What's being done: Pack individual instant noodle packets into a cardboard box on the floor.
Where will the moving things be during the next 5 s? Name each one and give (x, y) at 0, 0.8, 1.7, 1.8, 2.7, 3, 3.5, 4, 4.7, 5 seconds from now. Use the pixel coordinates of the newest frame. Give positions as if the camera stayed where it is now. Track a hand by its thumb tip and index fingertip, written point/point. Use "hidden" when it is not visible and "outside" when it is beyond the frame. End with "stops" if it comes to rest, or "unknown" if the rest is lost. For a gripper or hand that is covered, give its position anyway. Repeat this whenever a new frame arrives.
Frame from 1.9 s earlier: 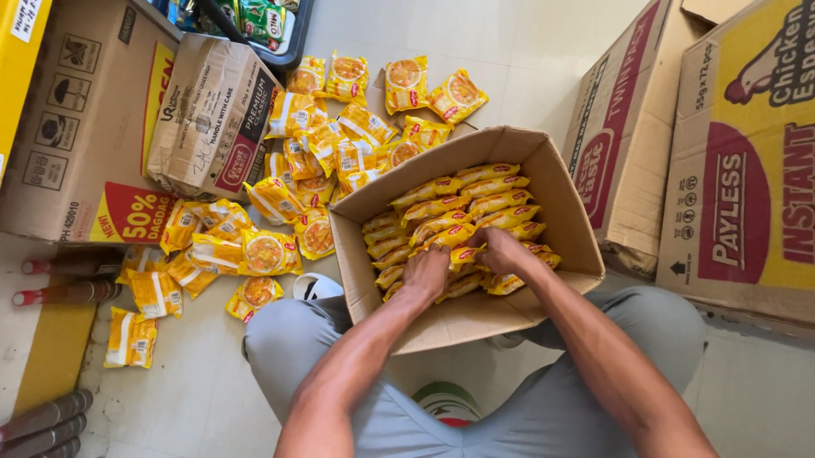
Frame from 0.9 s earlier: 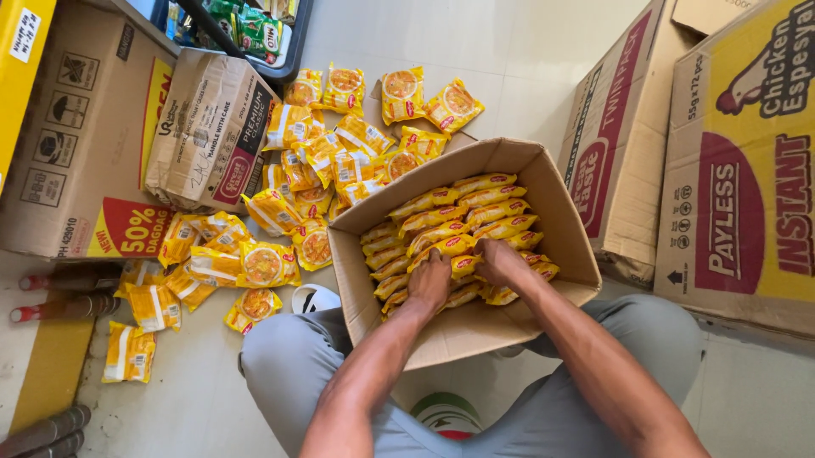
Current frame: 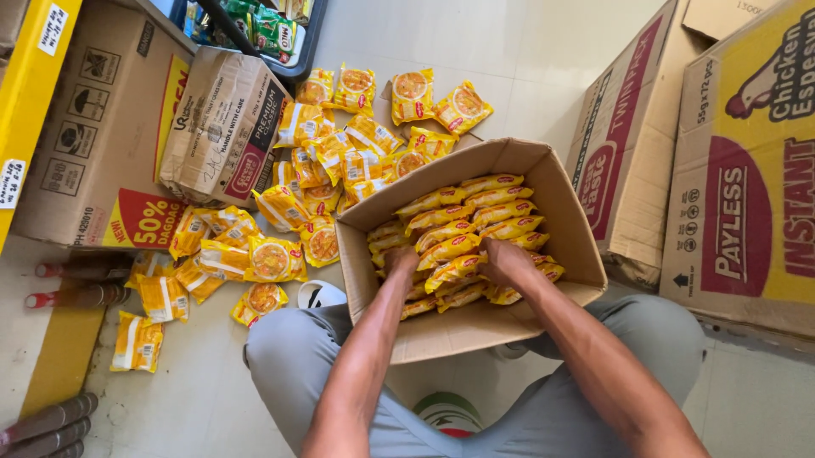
yellow instant noodle packet: (455, 271) (456, 276) (465, 272) (463, 270) (464, 265) (467, 264) (463, 263) stops
left hand: (408, 250)/(389, 247) (426, 254)/(425, 253) (450, 288)/(444, 277) (443, 283)/(444, 279) (441, 279)/(441, 268) (450, 272)/(445, 266) (448, 272)/(444, 267) (447, 273)/(443, 262) (456, 273)/(451, 207) (456, 278)/(452, 208)
right hand: (480, 268)/(484, 248) (484, 272)/(480, 252) (489, 270)/(480, 259) (492, 270)/(488, 262) (494, 264)/(498, 260) (487, 268)/(496, 260) (469, 283)/(474, 280) (467, 288)/(460, 278) (468, 290)/(464, 278) (473, 277)/(474, 274)

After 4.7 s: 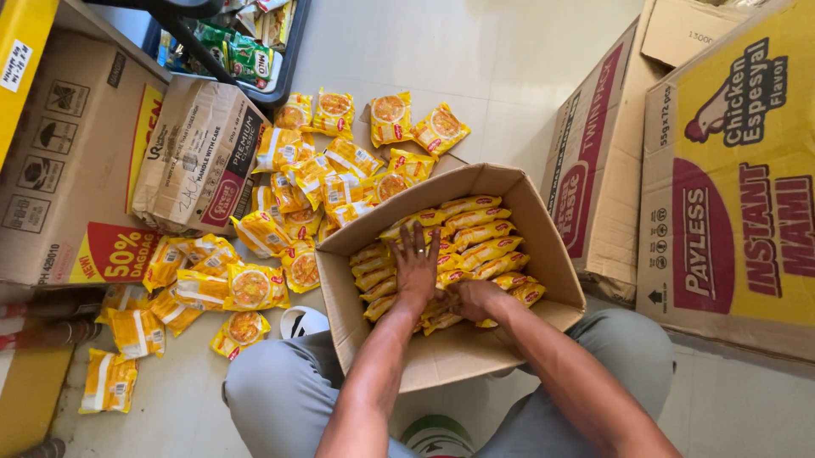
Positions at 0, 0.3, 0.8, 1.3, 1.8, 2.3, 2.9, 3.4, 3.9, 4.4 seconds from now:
yellow instant noodle packet: (450, 277) (445, 280) (449, 276) (438, 288) stops
left hand: (442, 293)/(435, 228) (443, 299)/(436, 229) (438, 288)/(431, 271) (465, 316)/(461, 306) (457, 321)/(450, 318) (452, 320)/(447, 308) (451, 323)/(448, 316) (449, 318)/(446, 314) (450, 328)/(446, 319) (454, 328)/(448, 307)
right hand: (455, 311)/(451, 298) (460, 297)/(461, 294) (467, 294)/(467, 295) (470, 310)/(469, 305) (479, 274)/(479, 266) (488, 277)/(487, 273) (465, 283)/(459, 274) (461, 284)/(457, 277) (468, 272)/(462, 269) (476, 268)/(473, 262)

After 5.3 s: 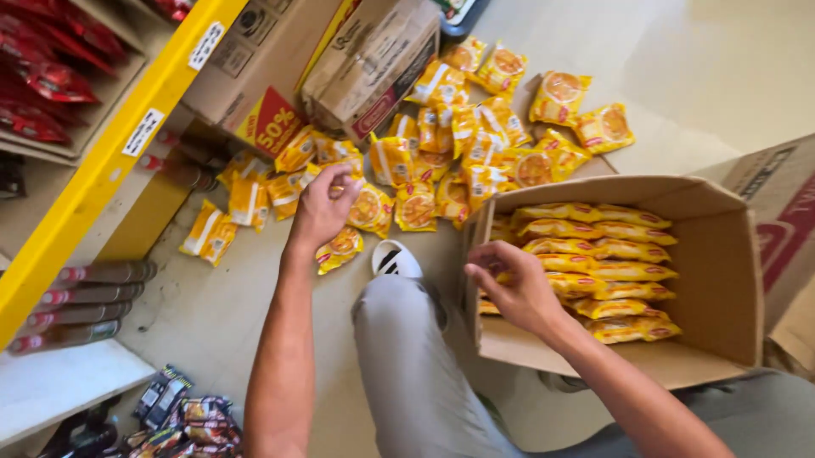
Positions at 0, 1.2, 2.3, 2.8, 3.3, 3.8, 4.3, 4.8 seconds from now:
yellow instant noodle packet: (339, 249) (345, 255) (334, 227) (480, 179) (616, 215) (583, 247) (574, 254) (577, 265)
left hand: (358, 186)/(349, 169) (339, 260)/(331, 262) (338, 247)/(328, 233) (458, 209)/(444, 148) (577, 240)/(574, 189) (557, 259)/(564, 218) (545, 263)/(555, 223) (546, 273)/(563, 238)
right hand: (471, 266)/(474, 258) (363, 253)/(369, 247) (361, 239)/(350, 205) (499, 210)/(486, 181) (649, 218)/(629, 186) (626, 243)/(618, 225) (631, 237)/(631, 237) (601, 276)/(604, 249)

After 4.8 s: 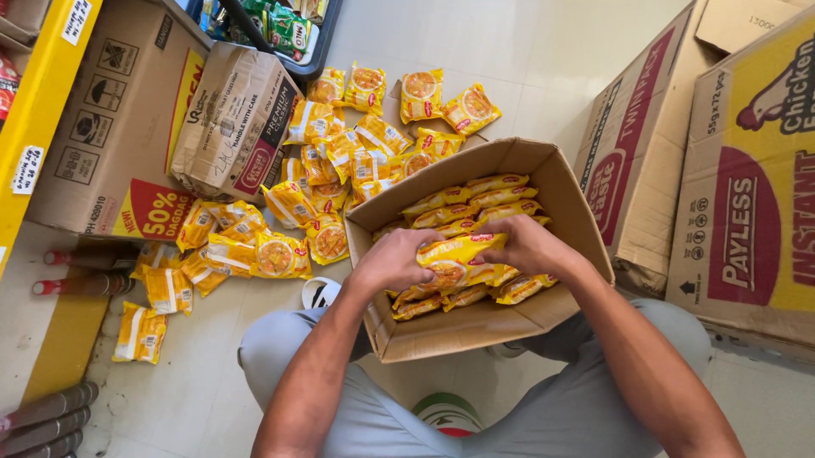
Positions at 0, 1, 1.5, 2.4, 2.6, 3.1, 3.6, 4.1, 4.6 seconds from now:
yellow instant noodle packet: (456, 260) (469, 231) (472, 228) (465, 275) (465, 276) (467, 275) (468, 270) stops
left hand: (432, 277)/(439, 239) (416, 220)/(419, 217) (425, 224)/(419, 204) (448, 294)/(445, 280) (450, 294)/(450, 284) (457, 272)/(444, 270) (454, 290)/(458, 276) stops
right hand: (479, 262)/(477, 236) (504, 220)/(498, 218) (507, 216)/(505, 219) (483, 271)/(478, 265) (484, 279)/(482, 273) (489, 283)/(485, 275) stops

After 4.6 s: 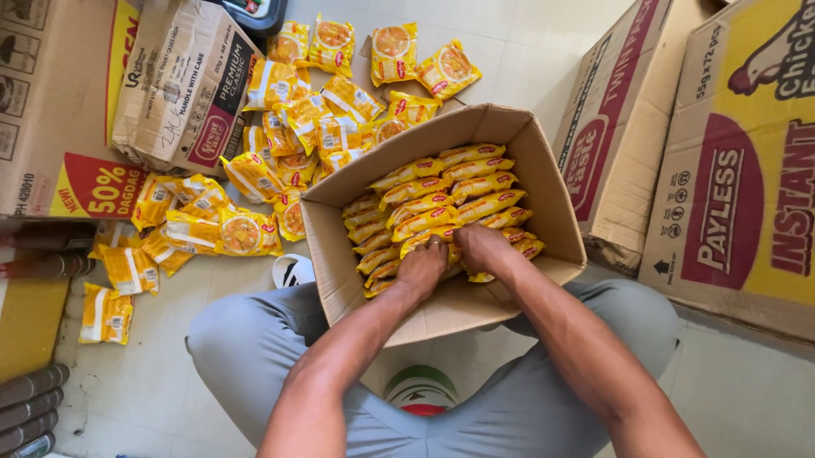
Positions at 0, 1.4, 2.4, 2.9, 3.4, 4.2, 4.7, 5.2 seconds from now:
yellow instant noodle packet: (248, 234) (248, 234) (279, 226) (259, 223) (194, 195) (402, 156) (438, 186) (434, 190)
left hand: (435, 260)/(437, 250) (272, 203)/(245, 180) (276, 237)/(274, 237) (262, 234)/(260, 232) (184, 223)/(176, 210) (340, 172)/(334, 144) (385, 180)/(381, 179) (376, 186)/(369, 186)
right hand: (469, 256)/(465, 248) (316, 254)/(313, 243) (302, 238)/(294, 219) (276, 247)/(266, 230) (207, 191)/(239, 155) (429, 186)/(424, 158) (467, 204)/(462, 182) (461, 210)/(459, 188)

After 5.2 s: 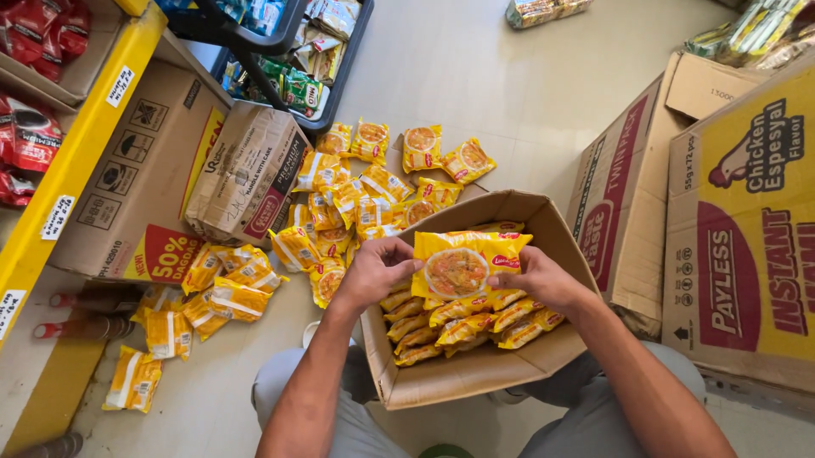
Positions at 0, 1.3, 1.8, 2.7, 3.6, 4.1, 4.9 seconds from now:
yellow instant noodle packet: (466, 267) (459, 277) (464, 308) (473, 332) (475, 332) (479, 338) (481, 341)
left hand: (421, 264)/(415, 264) (418, 260)/(410, 257) (455, 318)/(448, 295) (459, 346)/(461, 333) (466, 341)/(465, 343) stops
right hand: (489, 282)/(484, 266) (489, 272)/(478, 264) (474, 312)/(467, 295) (486, 338)/(474, 329) (489, 332)/(483, 332) (496, 336)/(496, 335) (498, 338)/(497, 335)

